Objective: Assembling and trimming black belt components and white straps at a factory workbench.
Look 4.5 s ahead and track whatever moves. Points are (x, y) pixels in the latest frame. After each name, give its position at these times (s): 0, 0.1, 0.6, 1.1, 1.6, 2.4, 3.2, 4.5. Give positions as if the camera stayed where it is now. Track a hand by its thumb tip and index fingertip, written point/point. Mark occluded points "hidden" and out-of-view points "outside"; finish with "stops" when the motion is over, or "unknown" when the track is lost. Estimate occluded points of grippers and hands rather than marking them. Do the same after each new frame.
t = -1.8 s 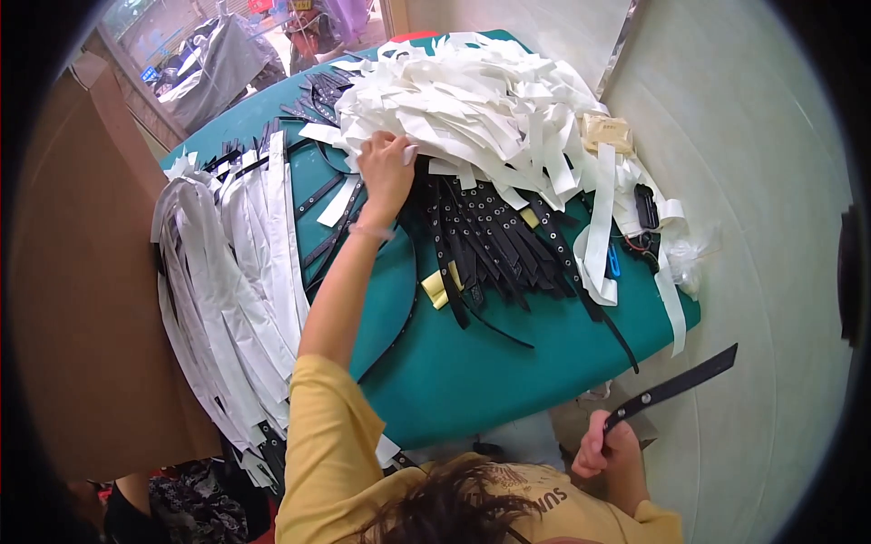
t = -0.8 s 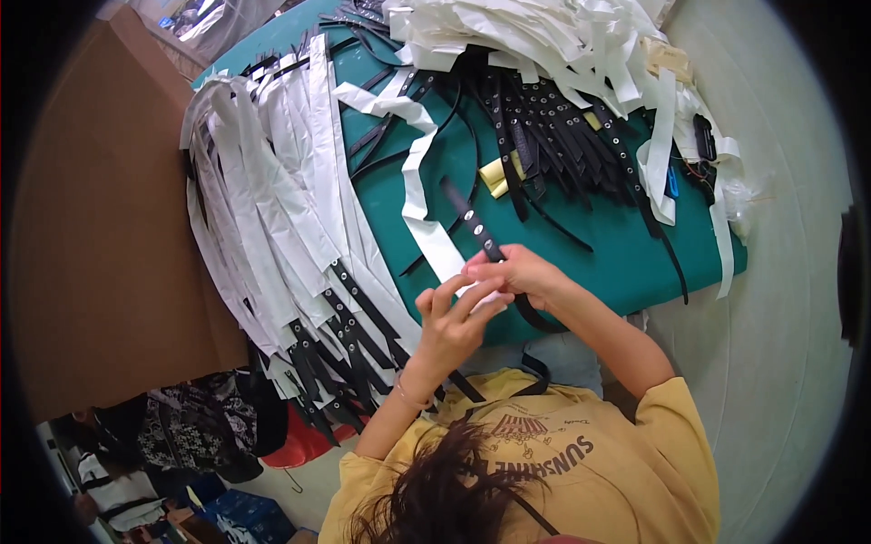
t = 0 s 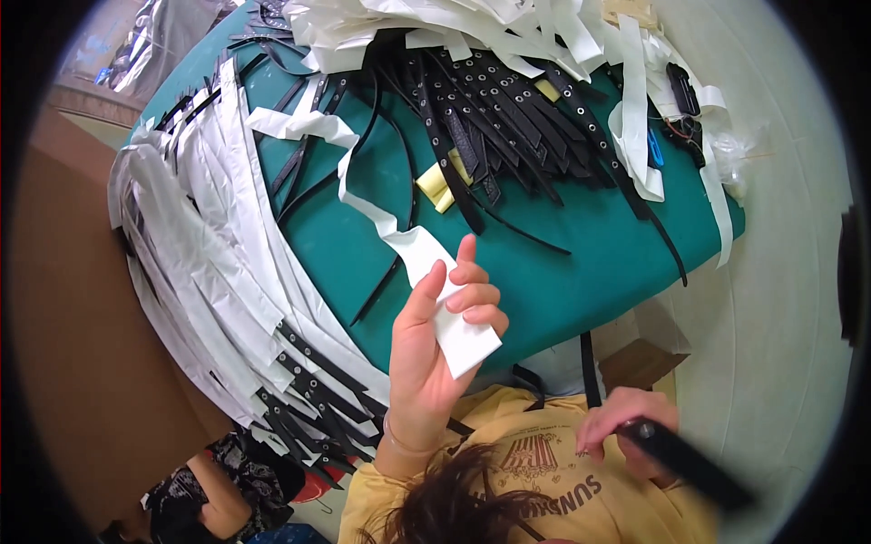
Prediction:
black belt with metal eyelets: (646, 435) (651, 425) (570, 420) (570, 424) (588, 423) (598, 364) (610, 347) (633, 409)
long white sleeve strip: (370, 211) (374, 209) (380, 214) (376, 215) (389, 209) (411, 219) (225, 67) (439, 215)
left hand: (435, 267)/(468, 239) (430, 262)/(469, 236) (443, 262)/(479, 239) (439, 257)/(471, 238) (441, 262)/(472, 242) (470, 291)/(515, 286) (267, 111)/(272, 74) (475, 272)/(505, 263)
right hand: (620, 425)/(594, 430) (619, 427)/(602, 420) (599, 444)/(592, 435) (594, 444)/(582, 435) (608, 442)/(599, 434) (543, 382)/(552, 392) (559, 330)/(542, 287) (647, 430)/(590, 443)

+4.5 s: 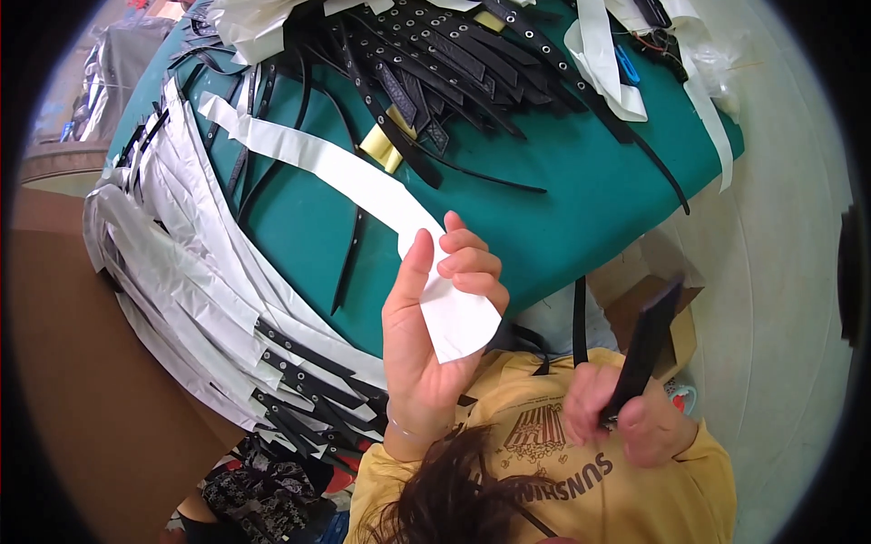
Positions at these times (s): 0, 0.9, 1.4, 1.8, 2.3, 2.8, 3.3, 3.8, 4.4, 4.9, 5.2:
black belt with metal eyelets: (629, 381) (531, 369) (524, 380) (520, 383) (520, 362) (524, 308) (525, 367) (575, 368) (564, 354) (559, 358) (554, 356)
long white sleeve strip: (365, 184) (349, 172) (345, 174) (344, 180) (347, 177) (365, 205) (347, 213) (353, 178) (344, 186) (357, 157) (370, 160)
left hand: (421, 237)/(449, 222) (407, 228)/(439, 207) (384, 234)/(413, 209) (381, 237)/(414, 213) (388, 238)/(418, 212) (462, 263)/(516, 244) (490, 313)/(495, 342) (547, 324)/(540, 357) (527, 311)/(536, 332) (493, 305)/(521, 339) (498, 316)/(514, 335)
right hand: (645, 410)/(581, 422) (554, 375)/(549, 379) (544, 384)/(541, 390) (540, 385)/(537, 395) (538, 356)/(535, 377) (508, 311)/(498, 303) (529, 336)/(532, 356) (559, 333)/(556, 361) (579, 368)/(590, 398) (579, 372)/(580, 398) (579, 378)/(578, 401)

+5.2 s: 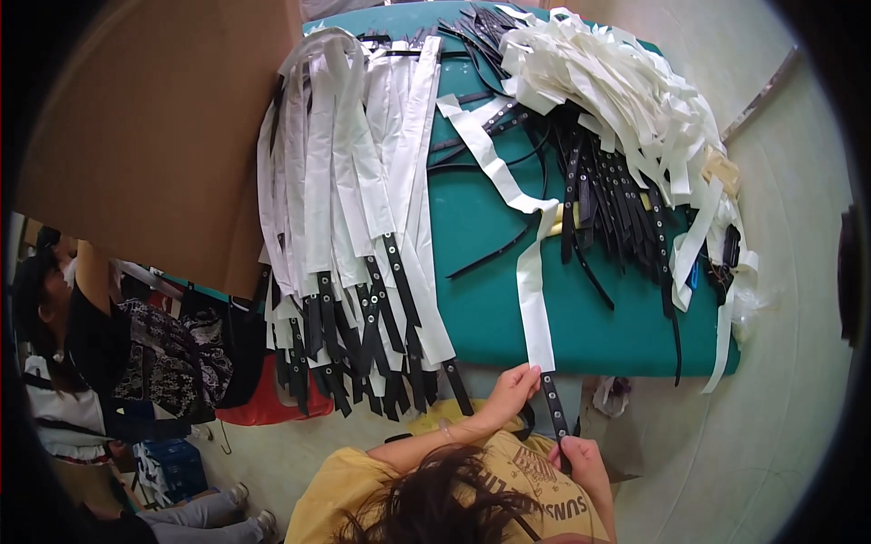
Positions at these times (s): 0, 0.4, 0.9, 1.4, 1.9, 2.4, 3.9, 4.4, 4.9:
black belt with metal eyelets: (557, 415) (560, 422) (559, 420) (560, 435) (567, 467) (537, 350) (545, 400) (557, 396) (548, 397)
long white sleeve strip: (544, 218) (538, 228) (544, 227) (566, 253) (546, 281) (515, 206) (525, 214) (558, 217) (554, 218)
left hand: (537, 367)/(535, 388) (546, 386)/(550, 406) (553, 381)/(553, 405) (554, 418)/(543, 434) (549, 334)/(554, 347) (492, 96)/(502, 98) (545, 378)/(540, 395) unknown
right hand: (565, 439)/(551, 460) (562, 450)/(545, 467) (562, 437)/(544, 456) (567, 431)/(549, 449) (575, 467)/(548, 477) (543, 350)/(526, 369) (555, 400)/(532, 412) (555, 409)/(537, 417) (542, 411)/(529, 417)

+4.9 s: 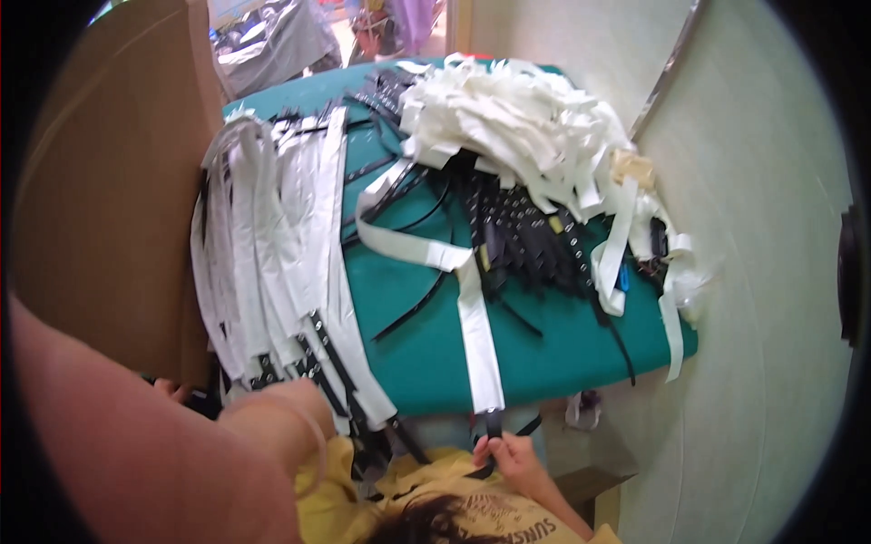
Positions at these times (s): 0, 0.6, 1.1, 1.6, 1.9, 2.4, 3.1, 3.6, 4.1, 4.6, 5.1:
black belt with metal eyelets: (494, 427) (498, 418) (508, 428) (509, 445) (511, 453) (517, 476) (534, 489) (526, 489) (524, 487) (541, 491) (542, 496)
long white sleeve strip: (460, 261) (463, 257) (471, 267) (461, 292) (473, 297) (437, 318) (455, 356) (472, 358) (484, 344) (479, 357) (518, 366)
left hand: (97, 451)/(62, 367) (482, 400)/(481, 424) (499, 419)/(488, 442) (492, 415)/(500, 427) (497, 435)/(499, 445) (501, 454)/(500, 465) (519, 477)/(519, 482) (503, 407)/(521, 400) (518, 425)/(525, 425) (539, 438)/(548, 436) (554, 449)/(562, 455)
right hand: (490, 441)/(481, 449) (503, 428)/(487, 451) (513, 434)/(495, 458) (512, 455)/(500, 482) (517, 453)/(502, 471) (524, 488)/(515, 488) (536, 482)/(526, 503) (531, 497)/(522, 518) (534, 496)/(525, 502) (546, 500)/(537, 515) (543, 498)/(534, 507)

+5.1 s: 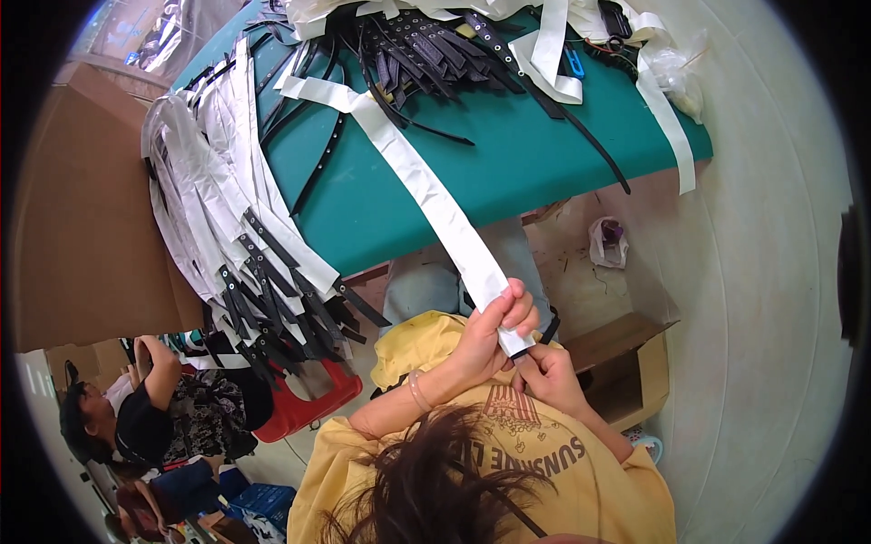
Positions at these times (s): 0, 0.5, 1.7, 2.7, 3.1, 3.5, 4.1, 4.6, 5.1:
black belt with metal eyelets: (520, 355) (535, 339) (459, 310) (409, 281) (408, 278) (419, 284) (436, 286) (433, 297) (436, 302)
long white sleeve strip: (422, 184) (430, 197) (424, 212) (306, 159) (309, 166) (311, 174) (320, 171) (322, 174) (334, 174)
left hand: (509, 286)/(521, 293) (521, 340)/(519, 350) (330, 142)/(380, 130) (366, 236)/(380, 267) (374, 239)/(384, 256) (391, 249)/(400, 268) (410, 259)/(421, 269) (409, 253)/(419, 256) (420, 257)/(429, 263)
right hand: (519, 357)/(512, 371) (532, 349)/(524, 368) (581, 388)/(574, 401) (415, 302)/(414, 310) (417, 295)/(425, 325) (422, 299)/(424, 321) (448, 309)/(453, 337) (439, 311)/(446, 336) (442, 312)/(436, 332)

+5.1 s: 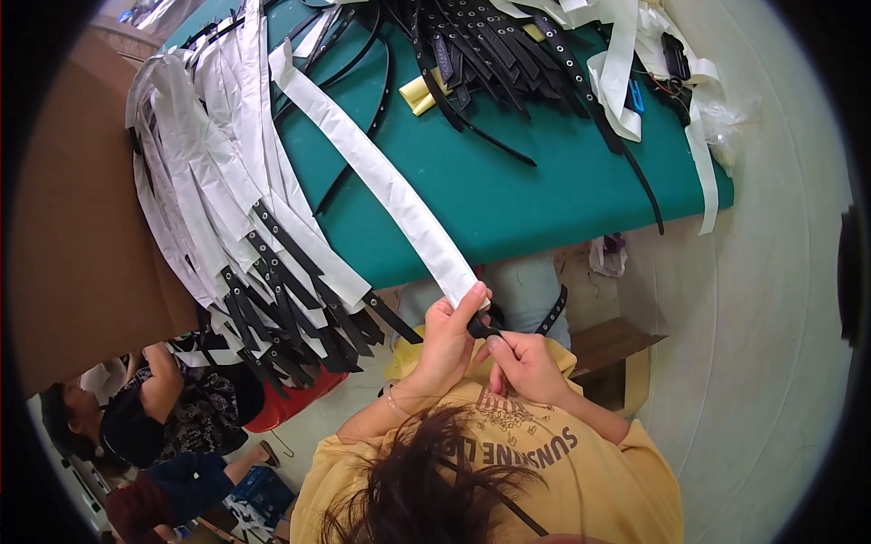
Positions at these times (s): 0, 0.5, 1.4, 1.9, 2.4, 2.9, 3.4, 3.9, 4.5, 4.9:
black belt with metal eyelets: (485, 330) (554, 318) (476, 282) (429, 273) (436, 287) (429, 292) (429, 289) (430, 280) (425, 299) (443, 419)
long white sleeve strip: (381, 177) (395, 172) (344, 104) (347, 130) (341, 133) (332, 131) (327, 124) (336, 132) (333, 141) (306, 209)
left hand: (477, 286)/(482, 291) (420, 232)/(420, 202) (376, 251)/(376, 274) (397, 243)/(404, 264) (398, 254)/(402, 270) (396, 252)/(397, 272) (395, 253)/(401, 274) (407, 259)/(414, 275) (403, 282)/(408, 303) (272, 167)/(341, 167)
right hand: (492, 342)/(482, 360) (516, 352)/(501, 354) (403, 244)/(396, 272) (427, 273)/(424, 282) (430, 300)/(433, 311) (439, 302)/(440, 318) (444, 316)/(443, 335) (439, 300)/(437, 322) (424, 302)/(422, 326) (407, 414)/(400, 401)

